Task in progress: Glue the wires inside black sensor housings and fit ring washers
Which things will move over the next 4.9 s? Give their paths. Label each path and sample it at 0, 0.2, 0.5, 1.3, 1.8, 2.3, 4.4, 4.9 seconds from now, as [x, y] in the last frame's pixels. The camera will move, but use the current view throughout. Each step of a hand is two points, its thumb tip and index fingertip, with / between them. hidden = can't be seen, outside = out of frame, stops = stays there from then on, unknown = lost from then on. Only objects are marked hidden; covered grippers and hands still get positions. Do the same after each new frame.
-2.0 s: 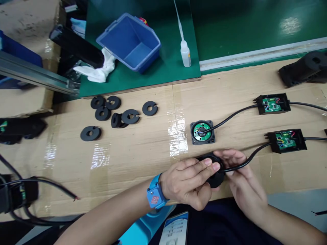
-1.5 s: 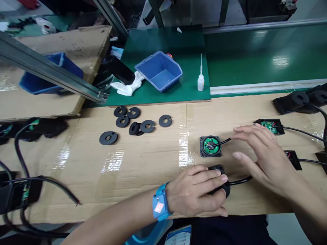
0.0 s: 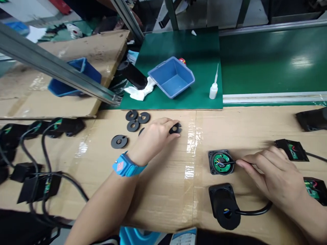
black slotted ring washer: [175, 128] [202, 151] [226, 162] [226, 162] [223, 163] [224, 163] hidden hidden
left hand: [181, 134]/[178, 122] [207, 163]/[206, 138] [234, 183]/[231, 153] [236, 184]/[231, 153] [221, 160]/[230, 148] [236, 157]/[233, 144] [209, 198]/[217, 179] unknown
right hand: [239, 161]/[247, 169] [240, 162]/[249, 169] [241, 165]/[244, 163] [233, 166]/[230, 144] [230, 165]/[230, 154] [230, 165]/[230, 150] unknown

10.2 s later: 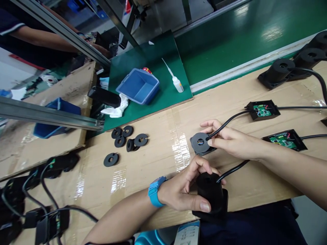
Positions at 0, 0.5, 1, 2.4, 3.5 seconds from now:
black sensor housing with cable and circuit box: [211, 195] [212, 188] [212, 188] [207, 192] [195, 152]
black sensor housing with cable and circuit box: [201, 143] [202, 144] [200, 154] [195, 142] [199, 131]
black slotted ring washer: [200, 142] [200, 142] [196, 143] [193, 140] [198, 128]
left hand: [211, 217]/[210, 176] [212, 166]/[192, 135] [191, 153]/[188, 131] [199, 209]/[207, 155] [195, 154]/[191, 130]
right hand: [207, 141]/[200, 132] [212, 142]/[199, 130] [215, 167]/[210, 152] [227, 170]/[221, 175] [265, 164]/[267, 142]

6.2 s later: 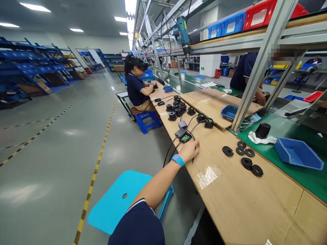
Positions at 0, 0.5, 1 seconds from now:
left hand: [202, 148]/[199, 147] [165, 138]/[163, 139] [175, 147]/[175, 154]

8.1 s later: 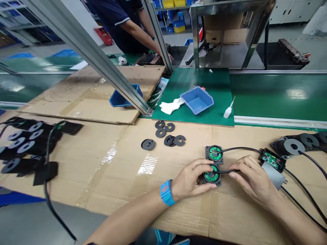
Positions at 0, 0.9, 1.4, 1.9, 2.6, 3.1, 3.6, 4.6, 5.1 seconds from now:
black sensor housing with cable and grey-backed box: [211, 174] [212, 174] [212, 175] [212, 175] [211, 175] [218, 186] [214, 201] stops
white glue bottle with long nozzle: [228, 112] [228, 112] [254, 122] [269, 151] [277, 159] [289, 171] [282, 179] [264, 197] [263, 197]
black slotted ring washer: [179, 140] [179, 140] [179, 140] [180, 139] [193, 154] stops
black slotted ring washer: [172, 142] [172, 142] [173, 142] [173, 142] [181, 156] stops
left hand: [216, 190]/[214, 172] [217, 197]/[210, 167] [181, 150]/[177, 137] [180, 145]/[179, 140] [219, 197]/[207, 163] [222, 197]/[224, 172] [219, 208]/[221, 192] [216, 205]/[221, 190] [216, 204]/[220, 190]
right hand: [231, 172]/[228, 169] [230, 118]/[238, 109] [249, 119]/[245, 120] [266, 149]/[263, 146] [289, 151]/[269, 149] [307, 164]/[282, 164] unknown

